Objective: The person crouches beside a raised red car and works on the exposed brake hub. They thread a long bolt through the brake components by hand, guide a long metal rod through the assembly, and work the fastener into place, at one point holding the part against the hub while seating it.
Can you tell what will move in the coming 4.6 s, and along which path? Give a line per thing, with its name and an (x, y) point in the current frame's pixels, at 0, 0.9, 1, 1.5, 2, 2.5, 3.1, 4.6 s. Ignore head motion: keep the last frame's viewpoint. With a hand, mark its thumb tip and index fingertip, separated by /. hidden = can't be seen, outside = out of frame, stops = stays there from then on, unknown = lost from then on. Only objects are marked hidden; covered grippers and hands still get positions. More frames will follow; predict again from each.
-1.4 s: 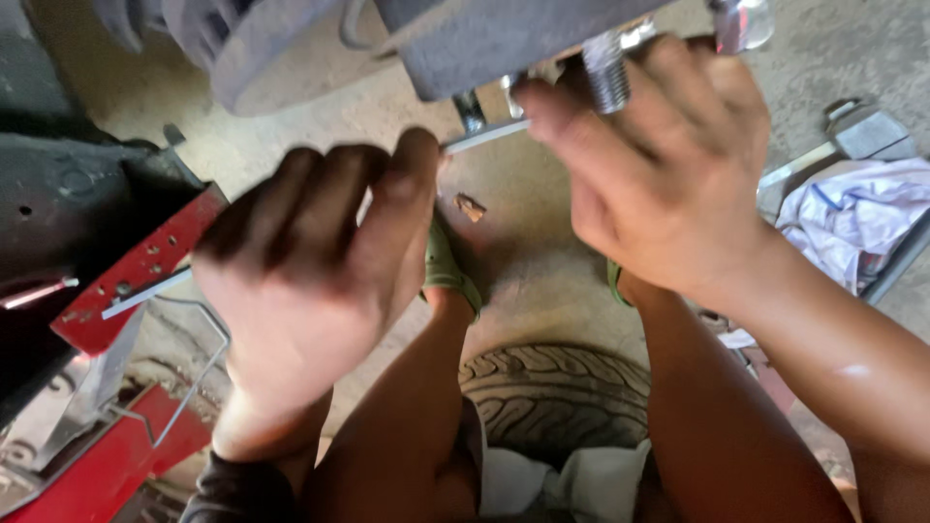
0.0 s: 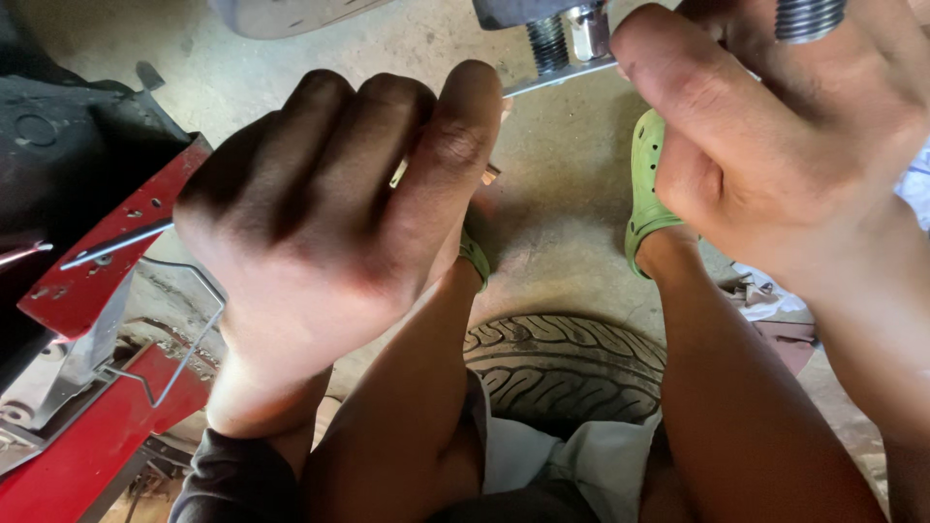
long thin metal rod: (516, 90) (511, 86) (513, 82) (520, 94) (514, 91) (493, 94) (529, 83) (560, 137)
left hand: (415, 154)/(455, 91) (427, 142)/(444, 94) (422, 139)/(450, 86) (384, 153)/(455, 97) (363, 149)/(429, 94) (348, 150)/(406, 93) (375, 147)/(434, 94) (491, 161)/(496, 123)
right hand: (712, 97)/(665, 91) (705, 108)/(658, 94) (707, 109)/(660, 95) (712, 111)/(662, 91) (709, 113)/(662, 89) (707, 112)/(663, 84) (715, 115)/(672, 79) (705, 123)/(669, 117)

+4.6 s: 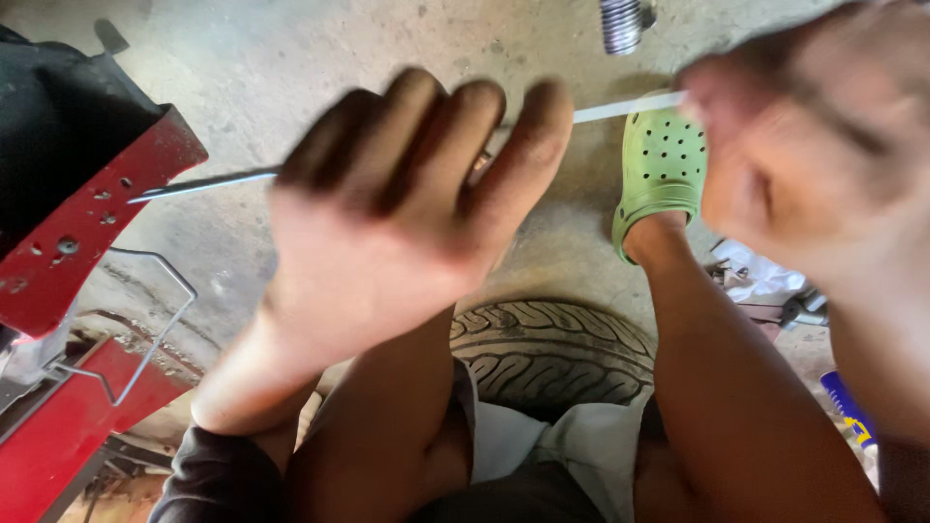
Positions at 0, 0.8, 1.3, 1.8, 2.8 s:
long thin metal rod: (584, 115) (591, 212) (600, 210) (603, 211) (546, 123)
left hand: (516, 138)/(527, 96) (542, 54)/(581, 58) (377, 26)/outside (397, 30)/outside (515, 151)/(499, 104)
right hand: (726, 105)/(692, 97) (632, 232)/(640, 223) (648, 232)/(642, 212) (644, 227)/(643, 214) (746, 95)/(730, 72)

